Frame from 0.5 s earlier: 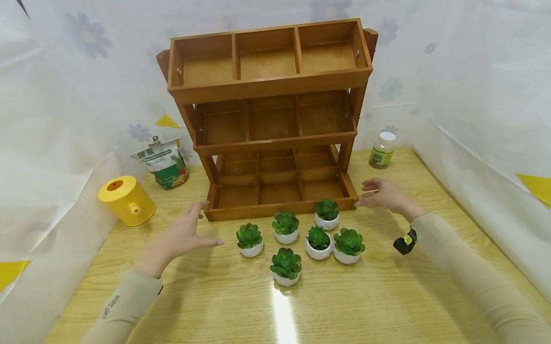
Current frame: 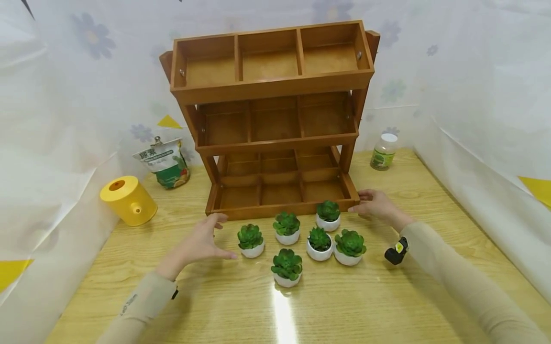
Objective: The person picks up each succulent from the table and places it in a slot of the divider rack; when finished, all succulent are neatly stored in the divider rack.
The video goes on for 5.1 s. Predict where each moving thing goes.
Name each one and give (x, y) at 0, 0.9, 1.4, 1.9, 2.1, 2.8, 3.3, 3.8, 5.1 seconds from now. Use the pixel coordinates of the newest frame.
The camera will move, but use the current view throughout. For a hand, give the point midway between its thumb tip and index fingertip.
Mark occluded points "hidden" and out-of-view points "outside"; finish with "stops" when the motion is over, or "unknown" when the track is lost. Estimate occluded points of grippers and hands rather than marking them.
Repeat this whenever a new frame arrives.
green succulent in white pot: (251, 241) (251, 241) (251, 241) (251, 241) (251, 241) (251, 242) (249, 242) (241, 230) (233, 194)
left hand: (235, 236) (248, 244) (251, 243) (253, 244) (254, 244) (255, 244) (254, 244) (245, 234) (237, 197)

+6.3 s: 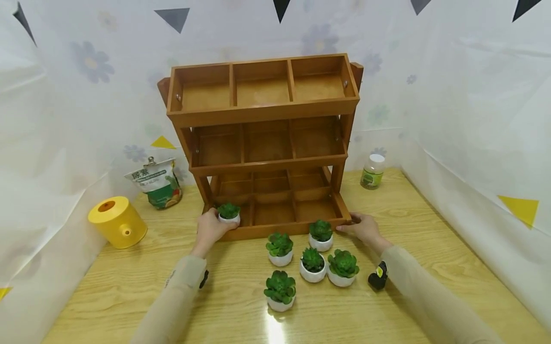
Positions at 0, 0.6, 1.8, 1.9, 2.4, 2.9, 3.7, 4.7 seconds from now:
left hand: (232, 220) (233, 221) (231, 218) (231, 217) (230, 218) (238, 212) (280, 245) (284, 252)

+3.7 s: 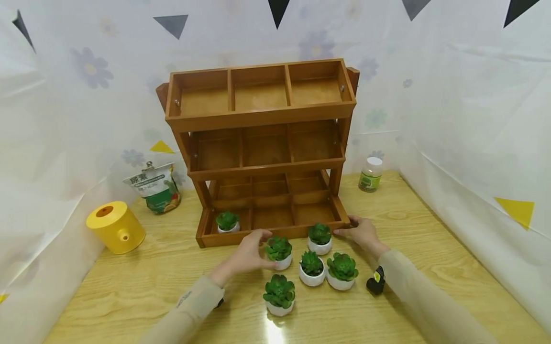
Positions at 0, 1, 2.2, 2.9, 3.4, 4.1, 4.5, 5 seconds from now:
green succulent in white pot: (279, 252) (278, 253) (271, 250) (270, 218) (272, 213) stops
left hand: (279, 249) (283, 255) (274, 251) (275, 221) stops

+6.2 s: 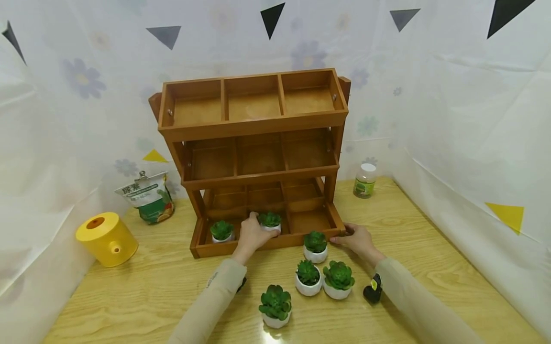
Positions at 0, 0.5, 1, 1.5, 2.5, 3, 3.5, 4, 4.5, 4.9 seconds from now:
left hand: (271, 222) (270, 222) (271, 221) (269, 223) (266, 270) (274, 300) (281, 307) stops

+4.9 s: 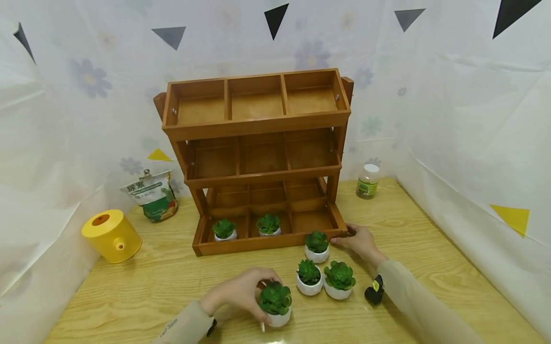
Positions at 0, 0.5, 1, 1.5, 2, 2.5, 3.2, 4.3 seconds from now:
green succulent in white pot: (275, 303) (279, 281) (287, 244) (299, 221) (309, 211) (312, 207) (313, 212) (315, 217)
left hand: (280, 304) (284, 283) (293, 247) (304, 223) (314, 212) (317, 207) (318, 212) (317, 217)

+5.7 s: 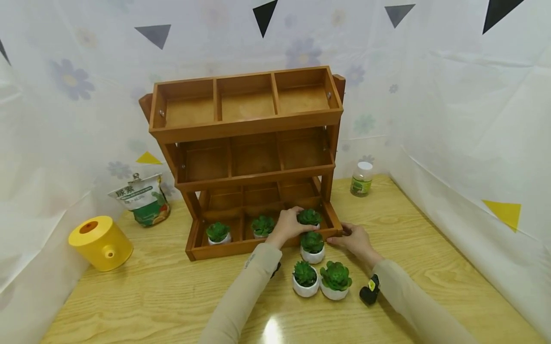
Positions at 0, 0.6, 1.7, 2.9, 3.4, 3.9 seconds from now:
left hand: (313, 218) (311, 216) (296, 267) (309, 278) (307, 280) (302, 279)

